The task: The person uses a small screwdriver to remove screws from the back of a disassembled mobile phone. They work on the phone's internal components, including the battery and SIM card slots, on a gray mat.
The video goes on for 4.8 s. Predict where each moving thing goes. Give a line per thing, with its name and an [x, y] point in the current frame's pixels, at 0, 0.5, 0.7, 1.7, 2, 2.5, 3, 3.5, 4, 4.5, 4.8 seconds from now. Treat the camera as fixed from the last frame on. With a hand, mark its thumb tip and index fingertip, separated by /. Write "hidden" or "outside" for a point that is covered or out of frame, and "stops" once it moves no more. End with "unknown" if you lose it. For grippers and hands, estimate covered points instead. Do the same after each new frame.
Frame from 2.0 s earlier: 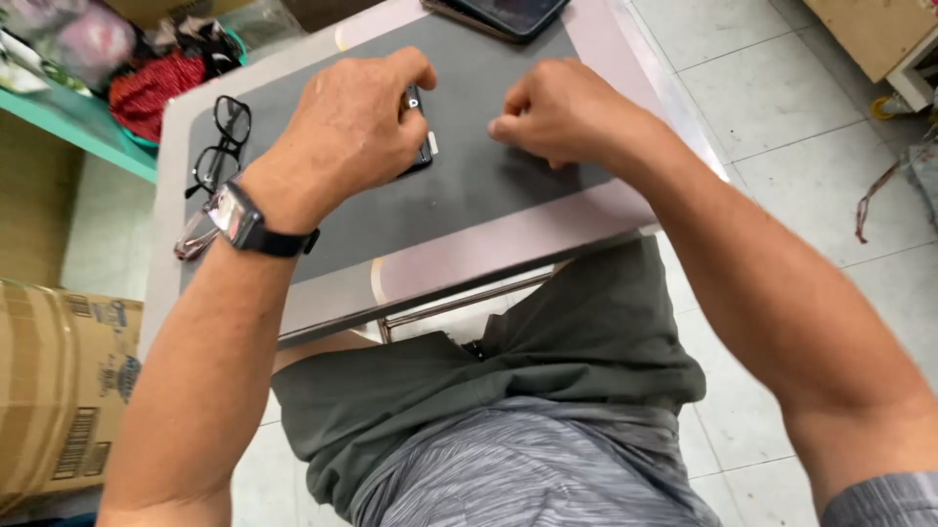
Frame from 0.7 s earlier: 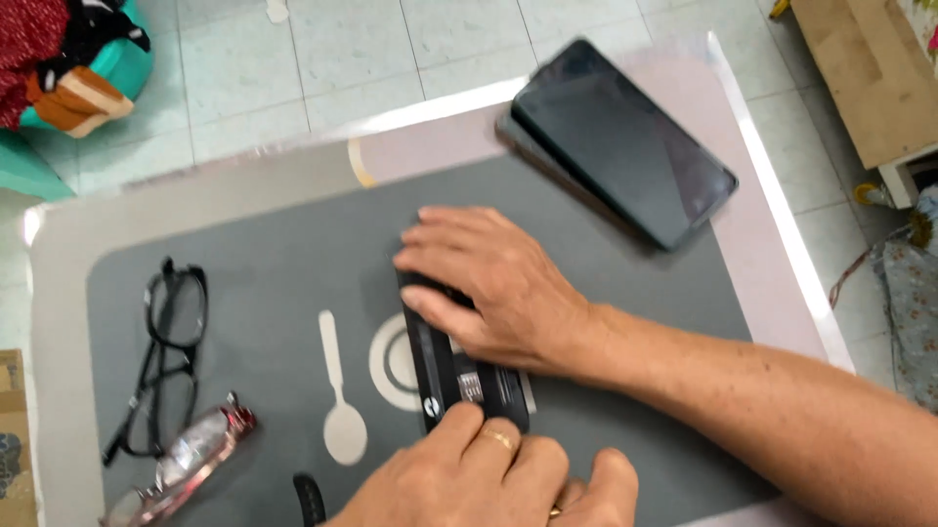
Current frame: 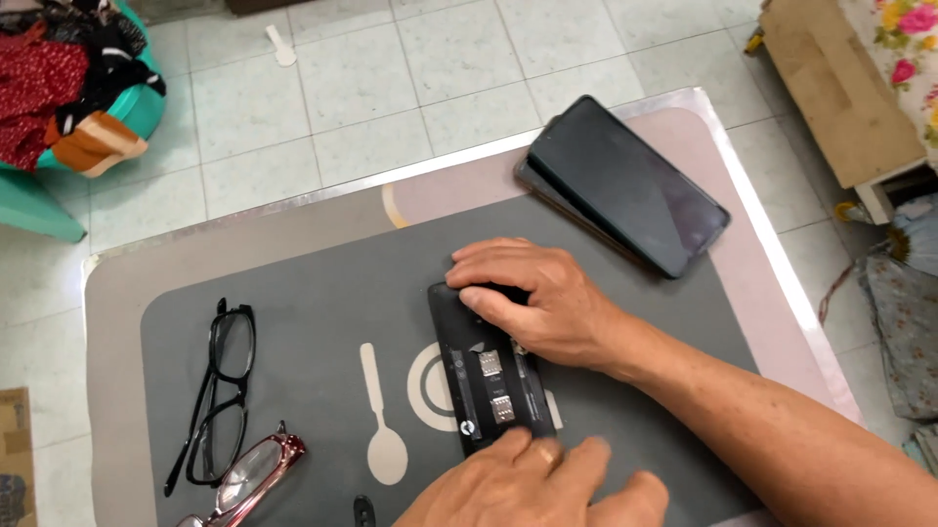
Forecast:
left hand: [571, 498]/[609, 508] [569, 418]/[589, 403] [564, 458]/[613, 410] [529, 494]/[571, 457] [603, 487]/[597, 464] [593, 480]/[573, 462] outside/[618, 482] [576, 509]/[605, 473] [608, 489]/[604, 456] [584, 480]/[608, 473] [594, 483]/[615, 453]
right hand: [466, 292]/[452, 286] [477, 299]/[463, 300] [477, 290]/[459, 289] [509, 236]/[519, 279] [515, 239]/[516, 273] [528, 236]/[518, 264] [525, 234]/[502, 239] [526, 237]/[503, 243] [529, 239]/[509, 253] [527, 242]/[512, 258] [513, 242]/[517, 270]

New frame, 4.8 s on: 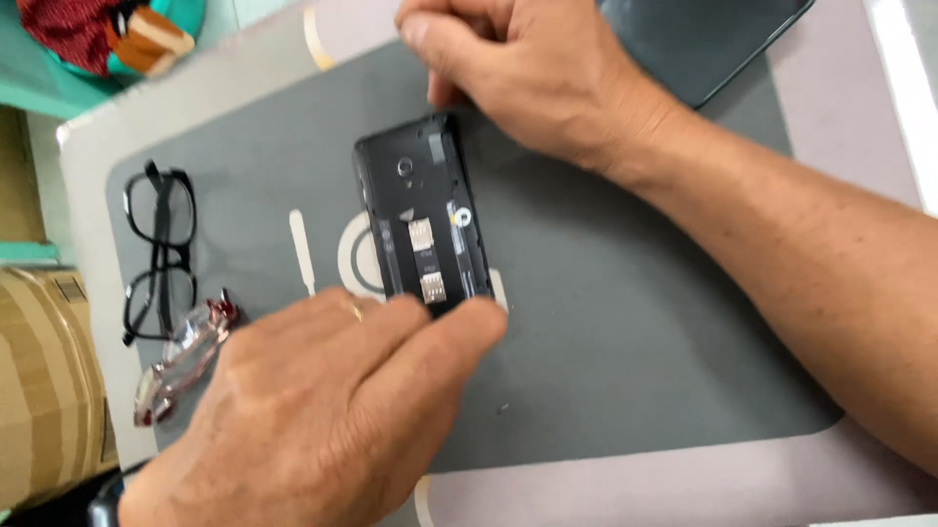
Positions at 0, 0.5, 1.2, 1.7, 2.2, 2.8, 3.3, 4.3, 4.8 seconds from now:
left hand: [443, 349]/[497, 317] [391, 339]/[447, 370] [492, 330]/[424, 250] [407, 353]/[497, 324] [437, 280]/[418, 306] [435, 317]/[467, 312] [416, 373]/[452, 394] [485, 348]/[488, 331] [471, 344]/[468, 325]
right hand: [417, 31]/[428, 77] [437, 60]/[444, 122] [438, 58]/[437, 108] [428, 50]/[431, 98] [400, 27]/[433, 96] [390, 35]/[395, 51] [402, 27]/[422, 90] [423, 45]/[422, 78] [416, 41]/[455, 108]

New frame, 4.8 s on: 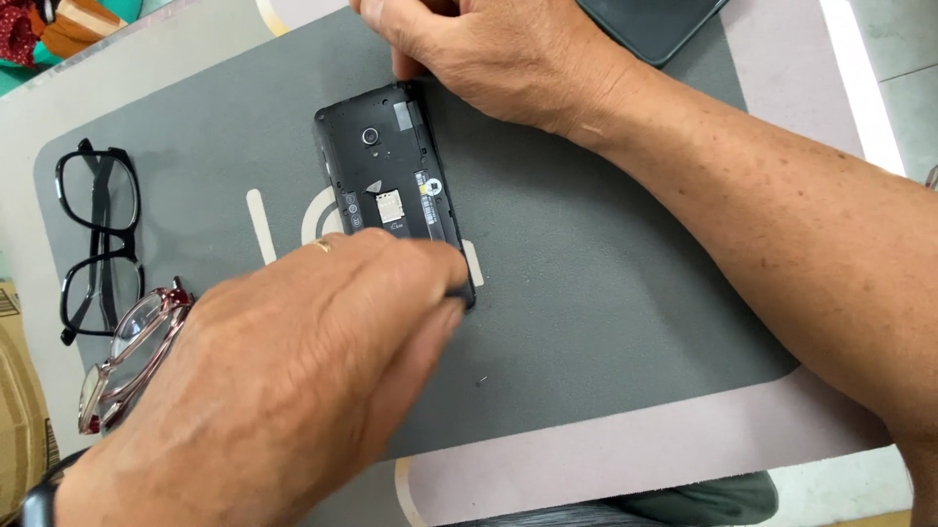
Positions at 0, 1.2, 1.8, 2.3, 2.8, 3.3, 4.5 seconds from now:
left hand: [441, 315]/[437, 295] [479, 265]/[350, 322] [470, 277]/[365, 301] [436, 304]/[382, 311] [366, 355]/[442, 323] [400, 271]/[423, 248] [428, 205]/[361, 232]
right hand: [370, 3]/[415, 77] [377, 13]/[403, 81] [379, 27]/[403, 93] [372, 17]/[408, 92] [373, 19]/[407, 91] [372, 5]/[399, 65] [378, 11]/[361, 26]

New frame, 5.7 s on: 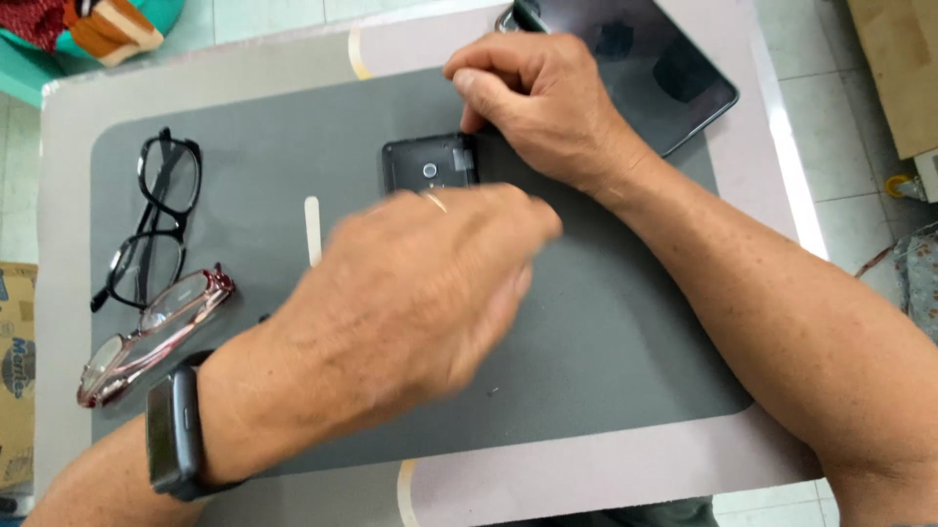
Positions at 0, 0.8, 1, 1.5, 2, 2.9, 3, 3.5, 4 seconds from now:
small brass-colored screwdriver: hidden [454, 222] hidden hidden hidden hidden hidden hidden [469, 253]
left hand: [510, 279]/[531, 242] [494, 234]/[480, 255] [498, 255]/[505, 247] [428, 220]/[419, 158] [441, 197]/[433, 150] [414, 197]/[415, 159] [416, 199]/[416, 162] [423, 210]/[415, 161] [387, 199]/[388, 155]
right hand: [461, 80]/[445, 83] [436, 278]/[421, 222] [433, 284]/[419, 250] [407, 278]/[381, 257] unknown

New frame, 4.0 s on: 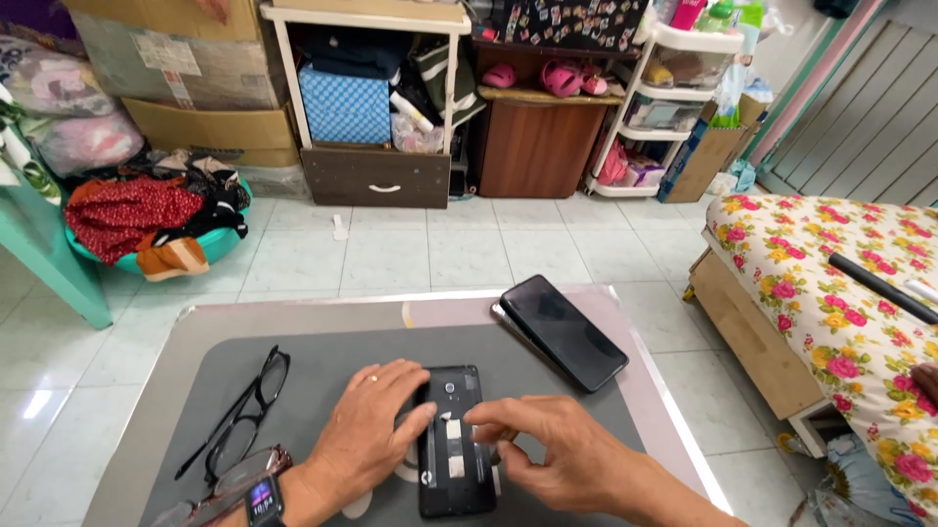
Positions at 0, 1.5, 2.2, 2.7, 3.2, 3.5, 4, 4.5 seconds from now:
small brass-colored screwdriver: [503, 435] [515, 441] [521, 439] [514, 443] [514, 446] [523, 438] [513, 448] [517, 448]
right hand: [504, 441]/[469, 421] [504, 436]/[491, 418] [503, 430]/[498, 407] [495, 442]/[481, 426] [514, 447]/[485, 426] [501, 432]/[498, 412] [524, 430]/[492, 431] [531, 429]/[498, 425]

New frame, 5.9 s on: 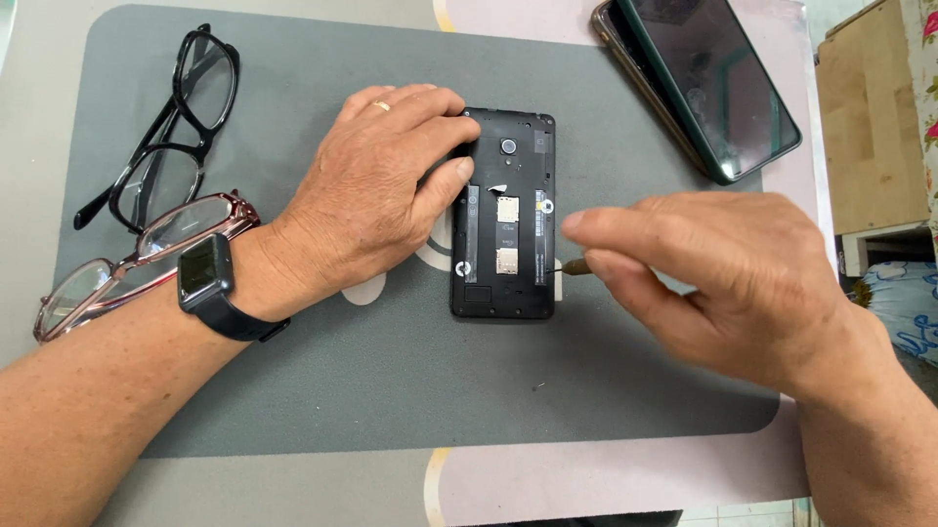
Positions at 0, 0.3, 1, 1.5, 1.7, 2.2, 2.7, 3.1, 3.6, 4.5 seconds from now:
small brass-colored screwdriver: [582, 266] [577, 271] [611, 256] [585, 269] [585, 264] [593, 262] [594, 262] [616, 255] [614, 255] [625, 250]
left hand: [463, 159]/[475, 143] [463, 160]/[474, 144] [479, 193]/[499, 187] [502, 214]/[501, 133] [513, 213]/[517, 142] [500, 212]/[496, 135] [497, 211]/[488, 141] [506, 208]/[487, 144] [499, 211]/[488, 146] [494, 199]/[489, 137]
right hand: [600, 243]/[574, 230] [621, 259]/[571, 255] [614, 248]/[584, 222] [625, 262]/[568, 250] [604, 240]/[588, 228] [606, 225]/[597, 217] [604, 220]/[600, 213] [596, 243]/[598, 205] [598, 235]/[592, 212] [605, 245]/[593, 208]

